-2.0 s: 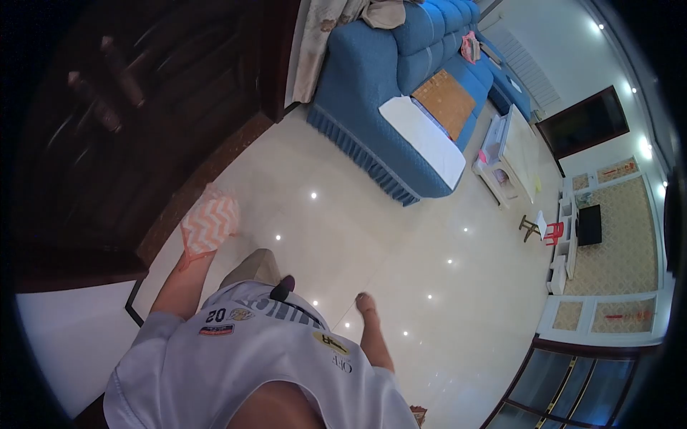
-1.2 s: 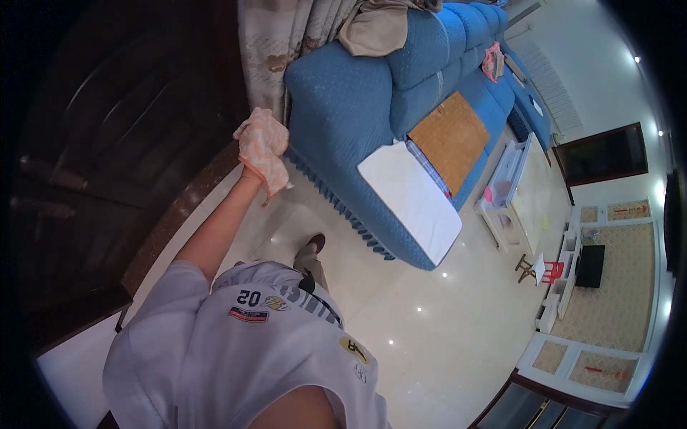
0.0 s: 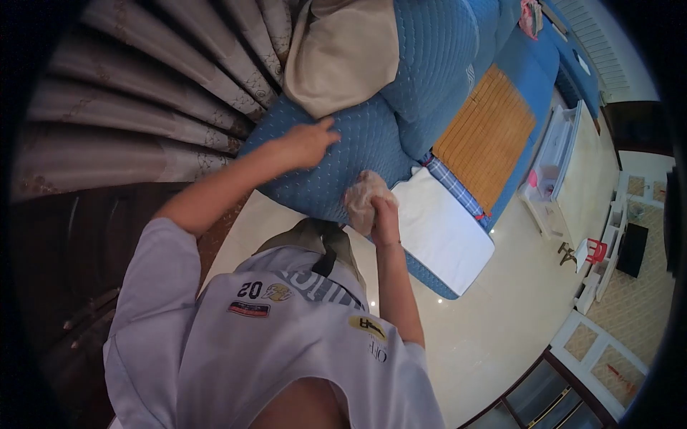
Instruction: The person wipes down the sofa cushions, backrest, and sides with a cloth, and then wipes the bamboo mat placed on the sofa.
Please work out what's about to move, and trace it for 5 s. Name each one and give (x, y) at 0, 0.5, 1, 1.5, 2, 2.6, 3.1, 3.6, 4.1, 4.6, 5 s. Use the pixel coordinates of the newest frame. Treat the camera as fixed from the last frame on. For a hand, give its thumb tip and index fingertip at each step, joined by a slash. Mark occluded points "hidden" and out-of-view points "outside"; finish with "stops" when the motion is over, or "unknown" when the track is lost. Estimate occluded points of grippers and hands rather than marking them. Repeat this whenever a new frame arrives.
orange and white zigzag cloth: (365, 201) (367, 101) (304, 98) (275, 167) (278, 156) (277, 110) (283, 95) (355, 111) (395, 131) (405, 163) (369, 129)
beige embroidered curtain: (193, 86) (178, 80) (167, 83) (154, 91) (156, 94) (138, 93) (158, 75) (213, 45) stops
left hand: (321, 153)/(331, 143) (268, 26)/(261, 18) (275, 19)/(278, 22) (278, 22)/(280, 22) (279, 24)/(281, 24) (270, 30)/(270, 26) (276, 43)/(273, 35) (339, 97)/(341, 92) (337, 90)/(341, 83) stops
right hand: (375, 196)/(367, 186) (352, 111)/(355, 111) (303, 115)/(303, 112) (246, 160)/(248, 152) (238, 159)/(239, 148) (246, 116)/(254, 110) (266, 122)/(270, 110) (348, 137)/(351, 126) (392, 147)/(394, 140) (402, 166)/(405, 162) (370, 155)/(374, 144)

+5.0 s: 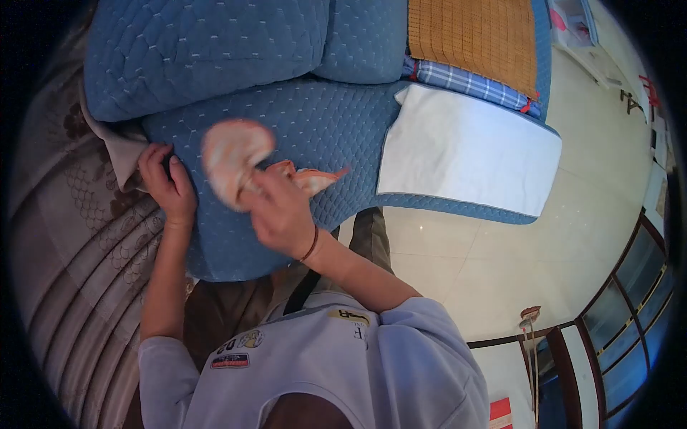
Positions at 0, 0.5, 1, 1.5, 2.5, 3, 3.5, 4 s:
orange and white zigzag cloth: (245, 159) (363, 134) (245, 254) (368, 191) (348, 144) (286, 106) (352, 208) (480, 213)
left hand: (172, 158)/(169, 146) (173, 158)/(169, 146) (174, 157)/(170, 146) (174, 155)/(171, 142) (173, 156)/(168, 145) (173, 155)/(169, 144) (171, 151)/(167, 138) (156, 145)/(150, 130)
right hand: (277, 189)/(267, 174) (359, 150)/(363, 143) (265, 269)/(258, 265) (365, 201)/(368, 196) (347, 149)/(347, 143) (302, 119)/(295, 113) (360, 210)/(362, 203) (470, 205)/(479, 206)

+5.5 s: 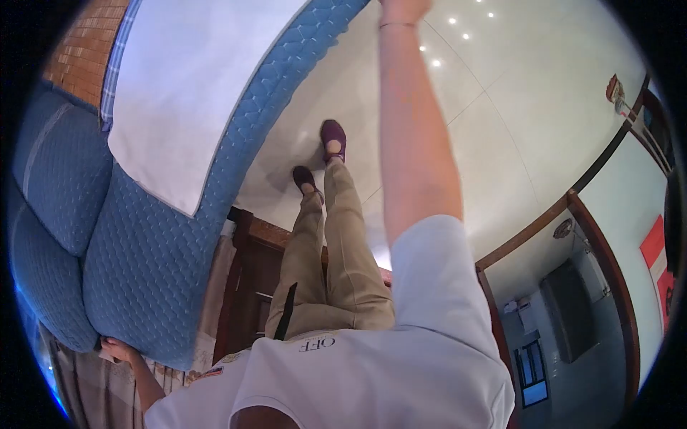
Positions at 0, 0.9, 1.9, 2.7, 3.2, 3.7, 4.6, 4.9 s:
orange and white zigzag cloth: hidden (383, 19) (378, 13) (238, 247) (225, 188) (200, 279) (193, 376) (232, 310)
right hand: outside outside (377, 16)/(385, 9) (238, 222)/(236, 219) (215, 193)/(216, 181) unknown

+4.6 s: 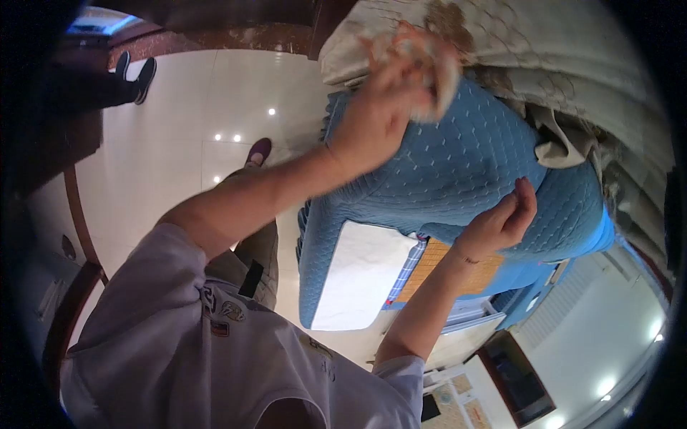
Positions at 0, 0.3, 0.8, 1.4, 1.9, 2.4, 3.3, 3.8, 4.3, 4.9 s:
orange and white zigzag cloth: (421, 70) (302, 192) (323, 171) (324, 161) (376, 87) (319, 106) (306, 124) (303, 191) (326, 106) (318, 94)
left hand: (399, 104)/(419, 88) (320, 166)/(327, 155) (326, 184)/(335, 179) (340, 188)/(343, 178) (368, 123)/(374, 109) (336, 115)/(344, 109) (313, 129)/(311, 122) (315, 181)/(304, 176) (326, 104)/(329, 102) (321, 101)/(320, 94)
right hand: (511, 197)/(517, 183) (505, 170)/(506, 159) (504, 167)/(507, 157) (504, 168)/(511, 157) (502, 163)/(514, 155) (509, 171)/(520, 165) (499, 165)/(513, 161) (498, 162)/(510, 159) (495, 156)/(507, 153) (494, 152)/(506, 150)

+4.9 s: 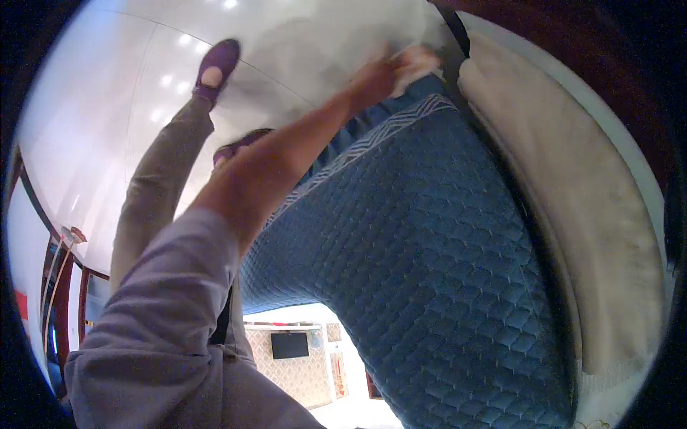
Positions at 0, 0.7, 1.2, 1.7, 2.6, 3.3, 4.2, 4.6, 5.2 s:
orange and white zigzag cloth: (410, 66) (305, 99) (250, 241) (469, 284) (518, 329) (329, 298) outside outside outside
left hand: (407, 82)/(410, 66) (328, 116)/(330, 105) (280, 226)/(289, 220) (420, 296)/(448, 288) (473, 348)/(490, 341) (342, 301)/(346, 296) outside outside unknown

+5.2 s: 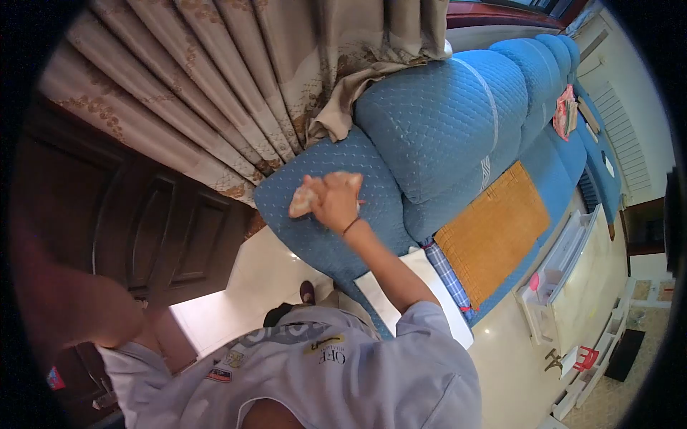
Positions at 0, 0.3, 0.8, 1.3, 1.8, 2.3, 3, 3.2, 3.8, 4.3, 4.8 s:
orange and white zigzag cloth: (322, 191) (431, 85) (372, 91) (351, 93) (452, 62) (421, 57) (444, 46) (510, 57) (466, 48) (456, 72) (514, 95)
left hand: (43, 272)/(39, 228) (80, 396)/(69, 387) (151, 271)/(186, 230) (204, 56)/(275, 28) (419, 76)/(415, 70) (415, 82)/(413, 77) stops
right hand: (319, 197)/(314, 182) (420, 94)/(424, 84) (377, 97)/(376, 92) (359, 105)/(360, 102) (455, 67)/(452, 65) (428, 59)/(429, 58) (447, 45)/(450, 47) (497, 46)/(503, 49) (473, 54)/(465, 50) (461, 90)/(461, 84) (505, 91)/(507, 89)

